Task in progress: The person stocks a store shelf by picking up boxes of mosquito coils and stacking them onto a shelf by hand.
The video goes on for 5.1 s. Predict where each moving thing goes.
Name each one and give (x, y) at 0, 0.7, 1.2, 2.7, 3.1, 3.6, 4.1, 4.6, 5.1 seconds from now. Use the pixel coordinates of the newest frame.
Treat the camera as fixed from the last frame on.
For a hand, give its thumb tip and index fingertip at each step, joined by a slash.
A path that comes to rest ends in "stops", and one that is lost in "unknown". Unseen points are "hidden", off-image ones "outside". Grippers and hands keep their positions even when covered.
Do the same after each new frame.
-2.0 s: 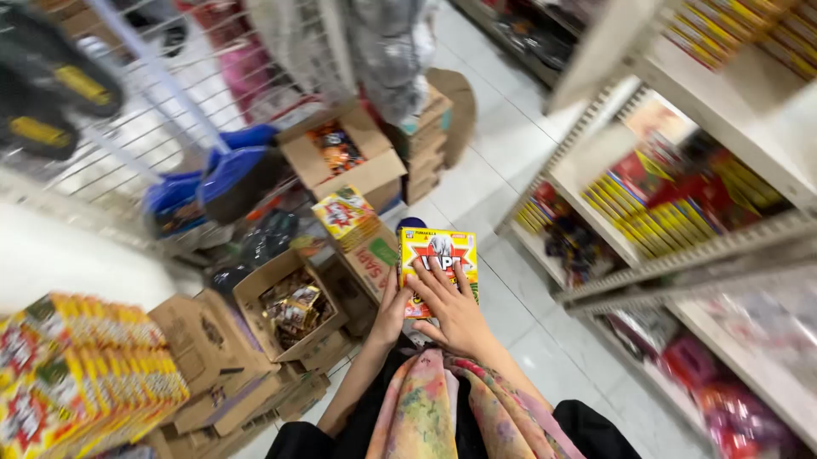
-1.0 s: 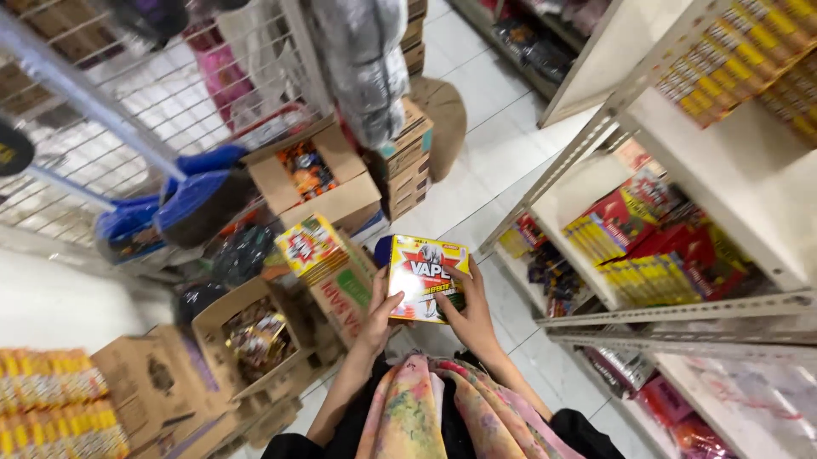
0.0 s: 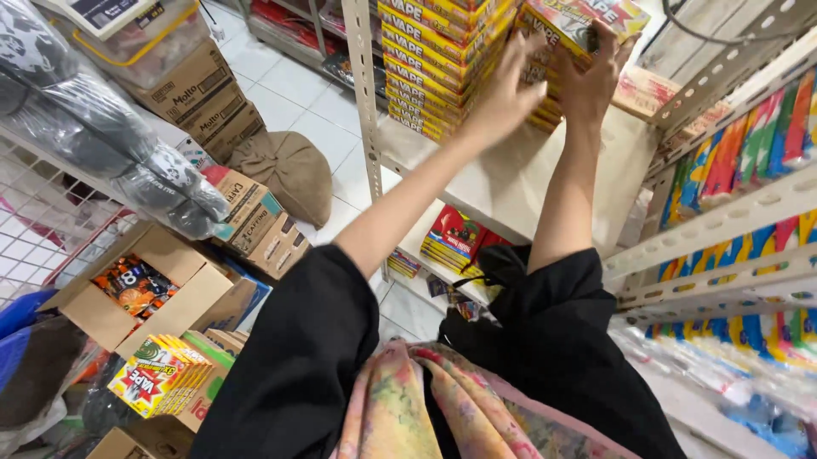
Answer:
yellow VAPE mosquito coil box: (147, 377) (147, 377) (147, 377) (171, 397) (243, 424) (289, 419) outside (344, 383) (385, 352)
left hand: (542, 87)/(537, 37) (275, 421)/(273, 407) outside (181, 422)/(183, 420) (221, 438)/(231, 423) (279, 445)/(280, 412) (283, 452)/(284, 414) (324, 389)/(322, 361) (351, 352)/(362, 338)
right hand: (556, 49)/(594, 18) (338, 327)/(334, 289) outside (213, 406)/(225, 388) (283, 398)/(286, 386) (324, 432)/(331, 418) outside (311, 429)/(309, 380) (387, 405)/(420, 338)

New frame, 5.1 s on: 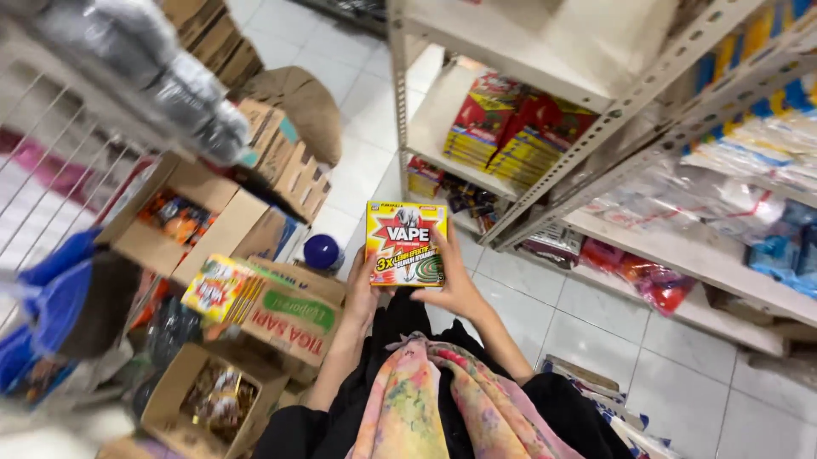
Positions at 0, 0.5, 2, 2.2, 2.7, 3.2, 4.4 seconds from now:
yellow VAPE mosquito coil box: (406, 244) outside outside outside outside hidden hidden
left hand: (371, 253)/(379, 242) outside outside outside outside (649, 48)/(663, 28) (494, 428)/(469, 408)
right hand: (414, 293)/(439, 228) (550, 23)/outside outside outside outside (692, 118)/(707, 73) (534, 419)/(518, 400)

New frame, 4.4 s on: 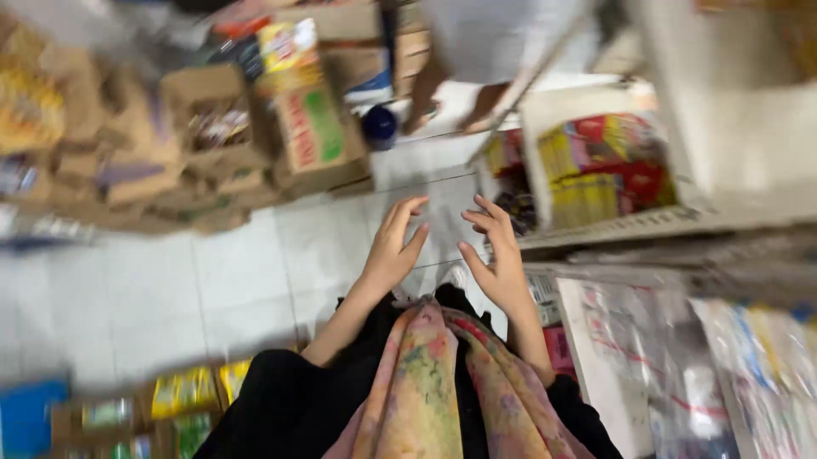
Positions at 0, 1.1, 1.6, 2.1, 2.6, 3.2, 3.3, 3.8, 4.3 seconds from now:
yellow VAPE mosquito coil box: (288, 45) (340, 98) (330, 147) (348, 172) (401, 216) (452, 237) (475, 233) (507, 232) (696, 201)
left hand: (428, 229)/(427, 200) (301, 72)/(312, 81) (291, 73)/(290, 79) (296, 110)/(302, 102) (304, 192)/(332, 172) (397, 208)/(425, 203) (417, 215)/(445, 202) (502, 212)/(529, 201) (728, 142)/(778, 98)
right hand: (461, 244)/(468, 215) (309, 33)/(318, 9) (318, 89)/(333, 81) (343, 125)/(351, 123) (247, 174)/(279, 145) (373, 213)/(400, 189) (403, 214)/(431, 189) (535, 288)/(586, 289) (702, 188)/(811, 200)

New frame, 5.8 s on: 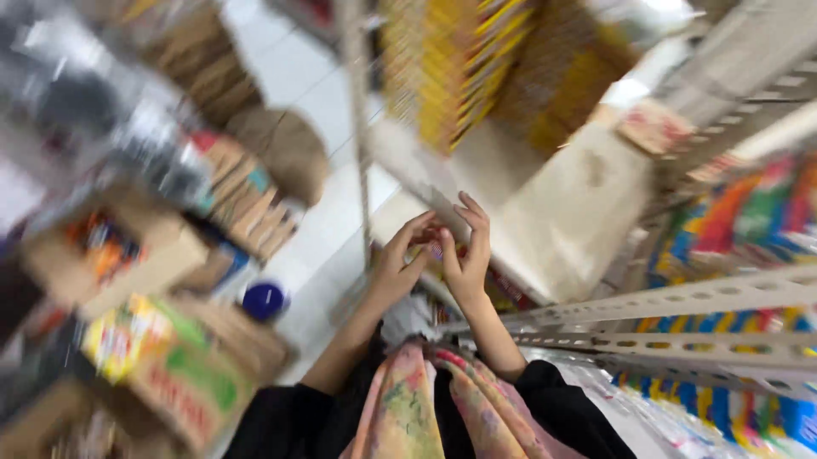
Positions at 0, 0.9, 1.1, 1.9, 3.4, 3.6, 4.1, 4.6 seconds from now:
yellow VAPE mosquito coil box: (125, 338) (125, 338) (125, 338) (151, 394) (373, 263) (441, 191) outside outside
left hand: (428, 249)/(431, 212) (204, 428)/(195, 413) (185, 417)/(184, 403) (156, 409)/(161, 402) (328, 285)/(337, 256) (382, 215)/(392, 181) (530, 13)/outside (549, 17)/outside
right hand: (446, 229)/(458, 205) (211, 397)/(202, 383) (187, 386)/(178, 365) (183, 399)/(207, 382) (404, 304)/(441, 262) (410, 256)/(456, 216) (545, 54)/(610, 17) outside

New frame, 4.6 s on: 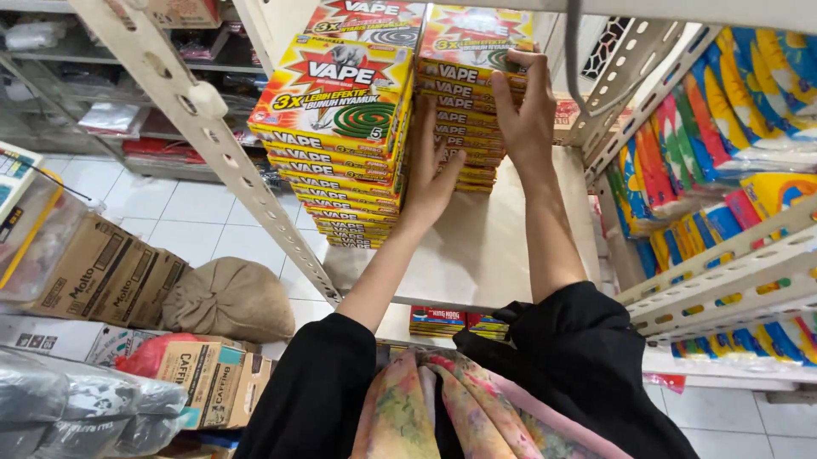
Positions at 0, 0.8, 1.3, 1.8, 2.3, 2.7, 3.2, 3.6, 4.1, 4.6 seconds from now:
yellow VAPE mosquito coil box: outside outside outside outside outside outside outside outside (440, 442) (414, 303)
left hand: (460, 154)/(430, 104) (394, 438)/(388, 406) outside outside outside outside outside outside outside/(397, 438) (392, 322)/(376, 299)
right hand: (496, 72)/(510, 58) (404, 417)/(394, 389) outside outside outside outside outside outside outside (428, 356)/(429, 325)

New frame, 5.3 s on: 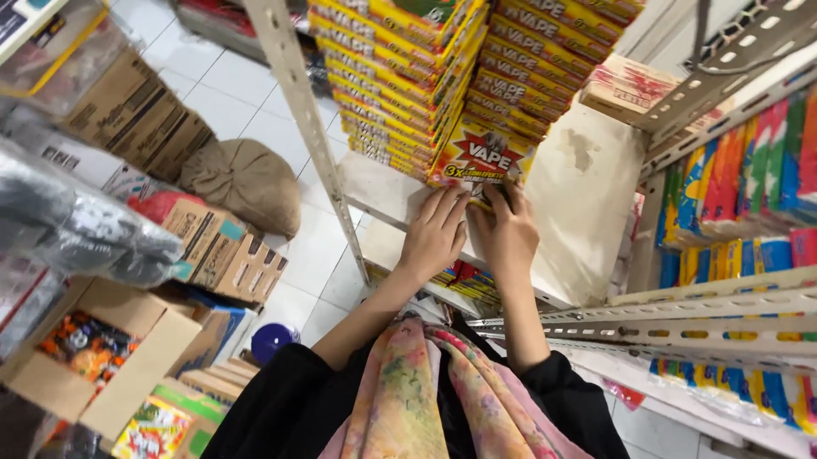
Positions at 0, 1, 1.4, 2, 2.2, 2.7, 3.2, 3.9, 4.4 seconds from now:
yellow VAPE mosquito coil box: (152, 431) (152, 431) (152, 431) (152, 431) (152, 431) outside outside outside outside
left hand: (464, 224)/(465, 193) outside outside outside outside outside outside outside outside
right hand: (472, 206)/(487, 183) (426, 453)/(410, 452) outside outside outside outside outside outside outside

